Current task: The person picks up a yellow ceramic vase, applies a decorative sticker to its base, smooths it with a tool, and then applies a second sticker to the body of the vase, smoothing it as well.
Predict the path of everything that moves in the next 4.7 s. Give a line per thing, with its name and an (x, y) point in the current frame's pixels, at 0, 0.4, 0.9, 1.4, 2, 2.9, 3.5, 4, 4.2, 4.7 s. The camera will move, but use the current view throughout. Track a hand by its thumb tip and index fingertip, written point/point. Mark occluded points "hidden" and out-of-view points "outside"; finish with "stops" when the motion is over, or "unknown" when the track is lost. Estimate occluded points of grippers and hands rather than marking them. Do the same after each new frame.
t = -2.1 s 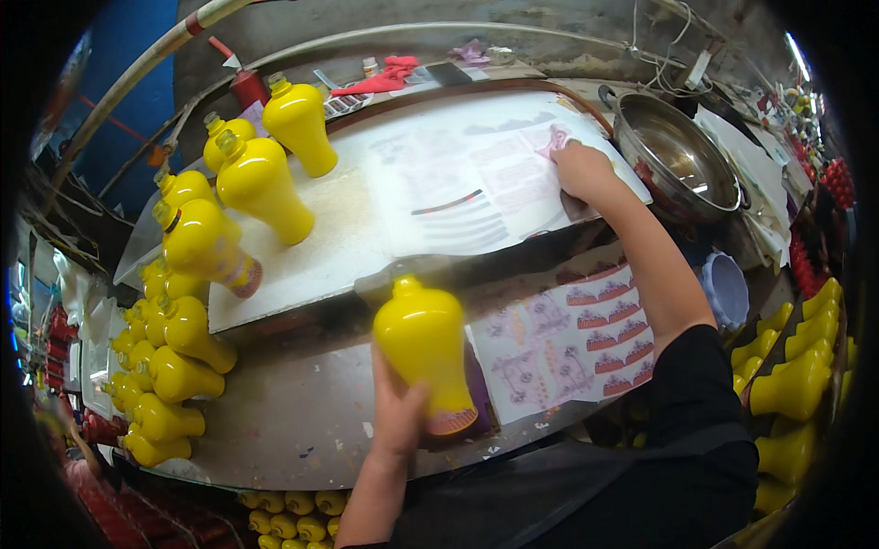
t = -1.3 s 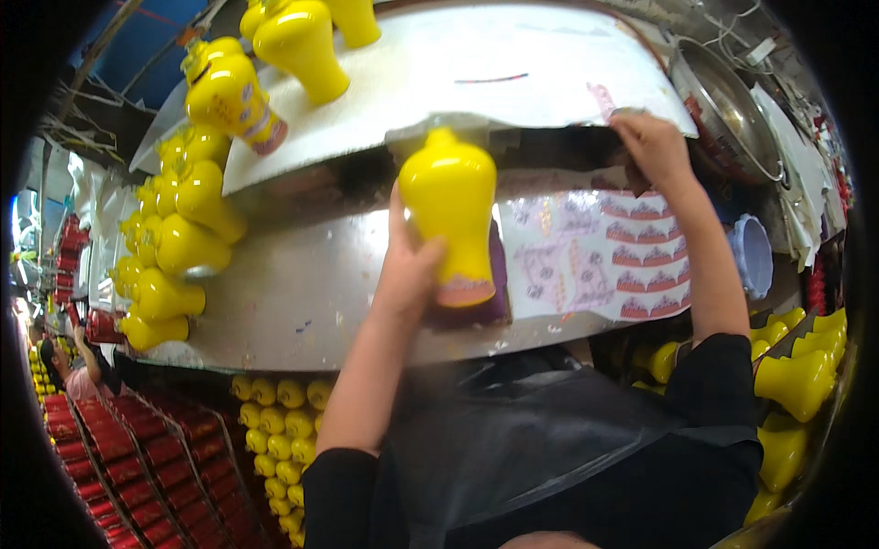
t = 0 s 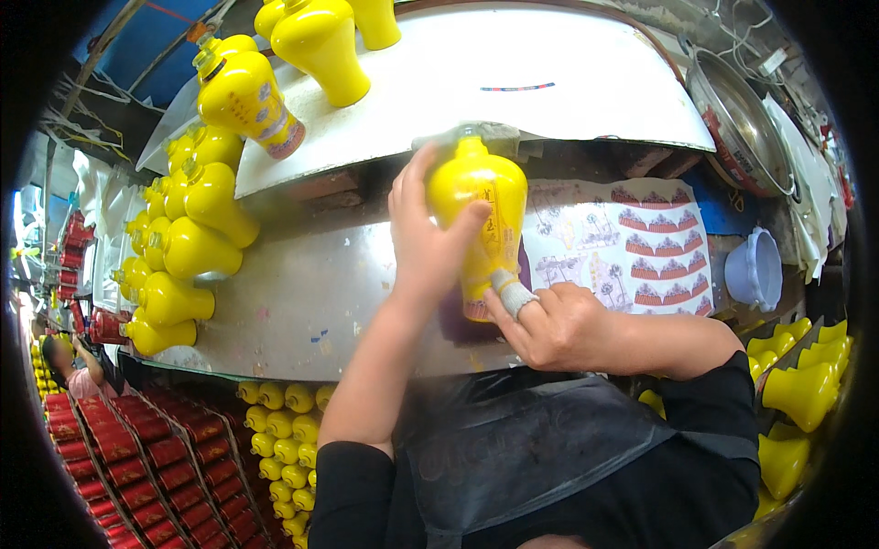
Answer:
dark brown scraper: hidden (538, 270) (554, 267) (558, 311) (540, 320) (542, 317) (546, 287) (533, 282) (540, 271) (542, 268)
left hand: (483, 207)/(428, 153) (498, 253)/(424, 190) (487, 250)/(419, 184) (459, 248)/(417, 197) (476, 265)/(424, 201) (477, 260)/(425, 199) (474, 236)/(436, 169) (495, 230)/(461, 170) stops
right hand: (517, 311)/(486, 290) (500, 219)/(473, 180) (509, 209)/(495, 143) (516, 252)/(527, 177) (502, 259)/(532, 178) (507, 253)/(529, 181) (510, 227)/(521, 160) (497, 220)/(512, 155) (511, 208)/(504, 155) (497, 215)/(482, 170)

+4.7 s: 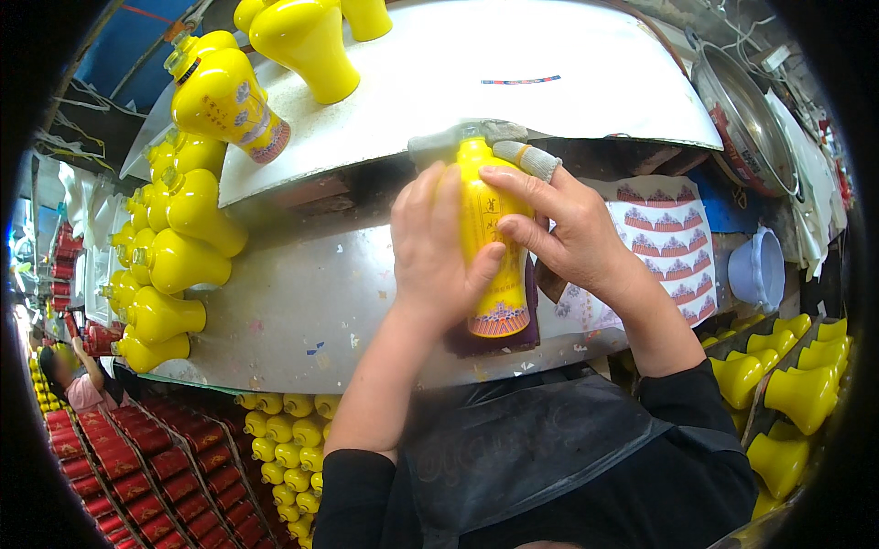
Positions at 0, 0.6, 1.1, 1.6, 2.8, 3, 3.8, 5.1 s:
dark brown scraper: (551, 280) (562, 277) (547, 330) (550, 330) (553, 295) (542, 319) (511, 255) hidden
left hand: (504, 243)/(459, 171) (486, 258)/(423, 179) (484, 275)/(427, 212) (484, 277)/(429, 213) (458, 268)/(417, 213) (465, 269)/(426, 215) (476, 275)/(419, 210) (432, 259)/(430, 212)
right hand: (503, 222)/(486, 173) (529, 200)/(527, 148) (511, 266)/(530, 183) (511, 271)/(531, 187) (544, 244)/(533, 228) (510, 261)/(515, 209) (523, 261)/(516, 234) (494, 291)/(475, 278)

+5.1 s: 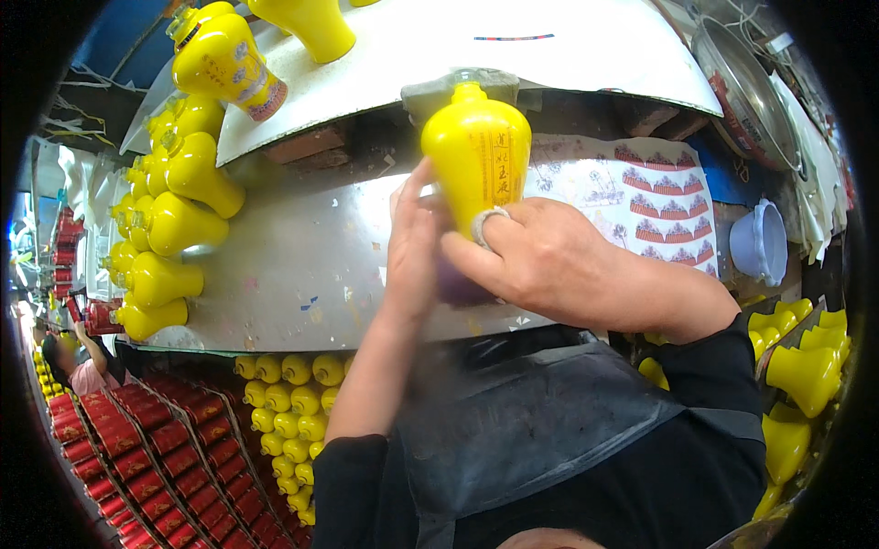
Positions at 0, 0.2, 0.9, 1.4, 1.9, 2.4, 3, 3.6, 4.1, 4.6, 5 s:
dark brown scraper: hidden hidden (492, 85) (493, 92) (495, 95) (500, 101) (489, 164) (522, 117) (479, 98) (462, 182) (506, 202)
calligraphy sticker: (500, 167) (495, 193) (487, 170) (487, 173) (489, 174) (485, 176) (485, 193) (492, 176) (495, 171) (492, 154) (485, 172)
left hand: (425, 204)/(424, 161) (428, 208)/(424, 161) (458, 118)/(441, 107) (457, 122)/(445, 110) (452, 129)/(446, 113) (458, 125)/(445, 112) (458, 136)/(444, 110) (454, 150)/(435, 111) (477, 143)/(432, 101) (426, 113)/(439, 102) (470, 131)/(446, 109)
right hand: (486, 232)/(466, 216) (476, 185)/(456, 156) (486, 81)/(483, 61) (491, 80)/(487, 62) (496, 85)/(493, 63) (505, 92)/(507, 65) (528, 190)/(511, 179) (525, 119)/(515, 92) (487, 81)/(474, 61) (494, 232)/(484, 215) (534, 222)/(522, 208)

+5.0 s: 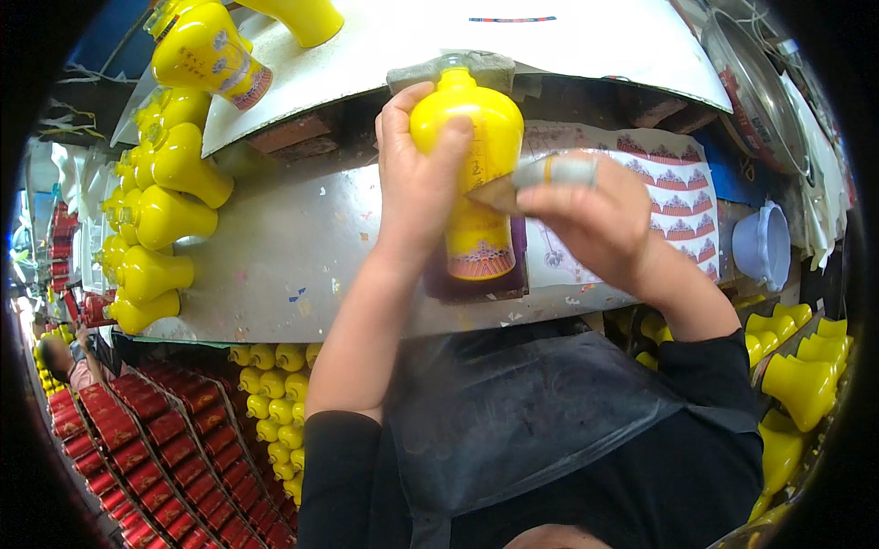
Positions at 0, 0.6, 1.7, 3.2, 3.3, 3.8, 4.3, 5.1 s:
yellow ceramic vase: (471, 172) (466, 171) (473, 173) (452, 169) (452, 168) (451, 165) (453, 162) (467, 167)
dark brown scraper: (497, 196) (515, 214) (487, 78) (611, 298) hidden hidden hidden (644, 337)
calligraphy sticker: (477, 162) (454, 166) (482, 169) hidden hidden hidden hidden hidden
lotus flower sticker: (613, 244) (613, 244) (613, 244) (613, 244) (613, 244) (616, 242) (610, 247) (615, 266)
left hand: (460, 118)/(437, 94) (438, 152)/(397, 116) (487, 204)/(392, 131) (473, 257)/(420, 188) (474, 257)/(419, 188) (477, 263)/(420, 196) (481, 263)/(426, 195) (444, 162)/(417, 124)
right hand: (528, 218)/(515, 204) (531, 220)/(533, 200) (492, 67)/(480, 51) (602, 253)/(600, 244) (584, 282)/(579, 265) (584, 299)/(601, 254) (600, 308)/(609, 264) (622, 295)/(623, 282)

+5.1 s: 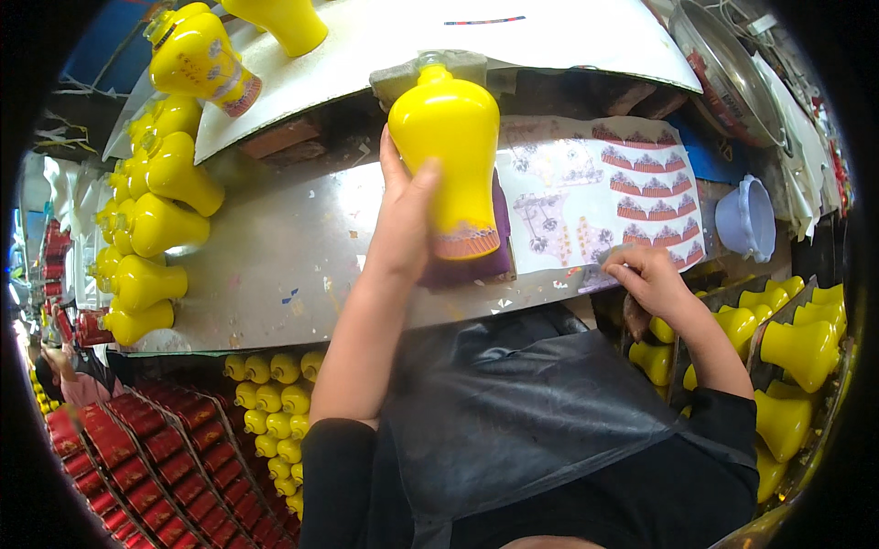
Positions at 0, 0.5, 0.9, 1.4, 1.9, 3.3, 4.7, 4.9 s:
dark brown scraper: (636, 317) (628, 317) (621, 317) (657, 234) hidden (515, 197) (523, 251) (519, 251)
lotus flower sticker: (599, 247) (598, 250) (594, 246) (589, 191) (453, 128) (459, 151) stops
left hand: (427, 154)/(400, 123) (423, 161)/(401, 130) (393, 181)/(365, 152) (431, 157)/(412, 130) (410, 128)/(379, 109) (473, 180)/(402, 98) (440, 180)/(405, 129) (442, 184)/(402, 132)
right hand: (609, 277)/(610, 265) (602, 294)/(596, 281) (607, 279)/(607, 273) (602, 170)/(598, 184) (487, 184)/(497, 178) (455, 140)/(428, 101) (476, 176)/(499, 109) (472, 182)/(500, 106)

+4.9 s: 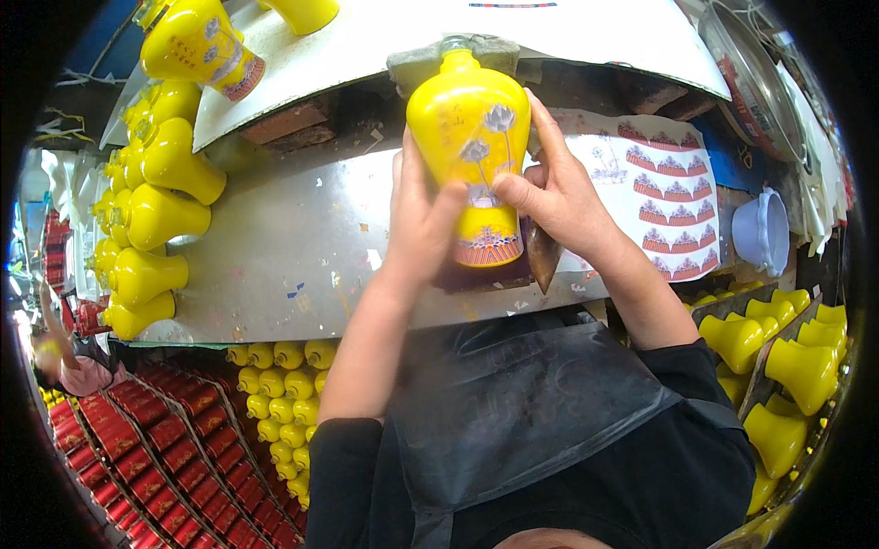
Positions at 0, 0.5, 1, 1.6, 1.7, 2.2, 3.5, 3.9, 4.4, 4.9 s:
dark brown scraper: (541, 255) (552, 251) (557, 232) hidden hidden hidden (562, 254) (560, 260) (540, 259) (543, 259)
left hand: (464, 182)/(420, 119) (427, 168)/(413, 122) (399, 146)/(394, 109) (476, 176)/(404, 116) (471, 172)/(407, 118) (468, 190)/(414, 119) (481, 183)/(438, 90) (465, 182)/(426, 93) (479, 186)/(436, 95) (485, 190)/(437, 100)
right hand: (497, 180)/(527, 97) (504, 184)/(524, 99) (517, 161)/(526, 82) (490, 152)/(452, 98) (485, 149)/(443, 96) (479, 150)/(444, 85) (508, 182)/(518, 103) (503, 185)/(516, 107) (500, 177)/(519, 105) (501, 178)/(516, 108)

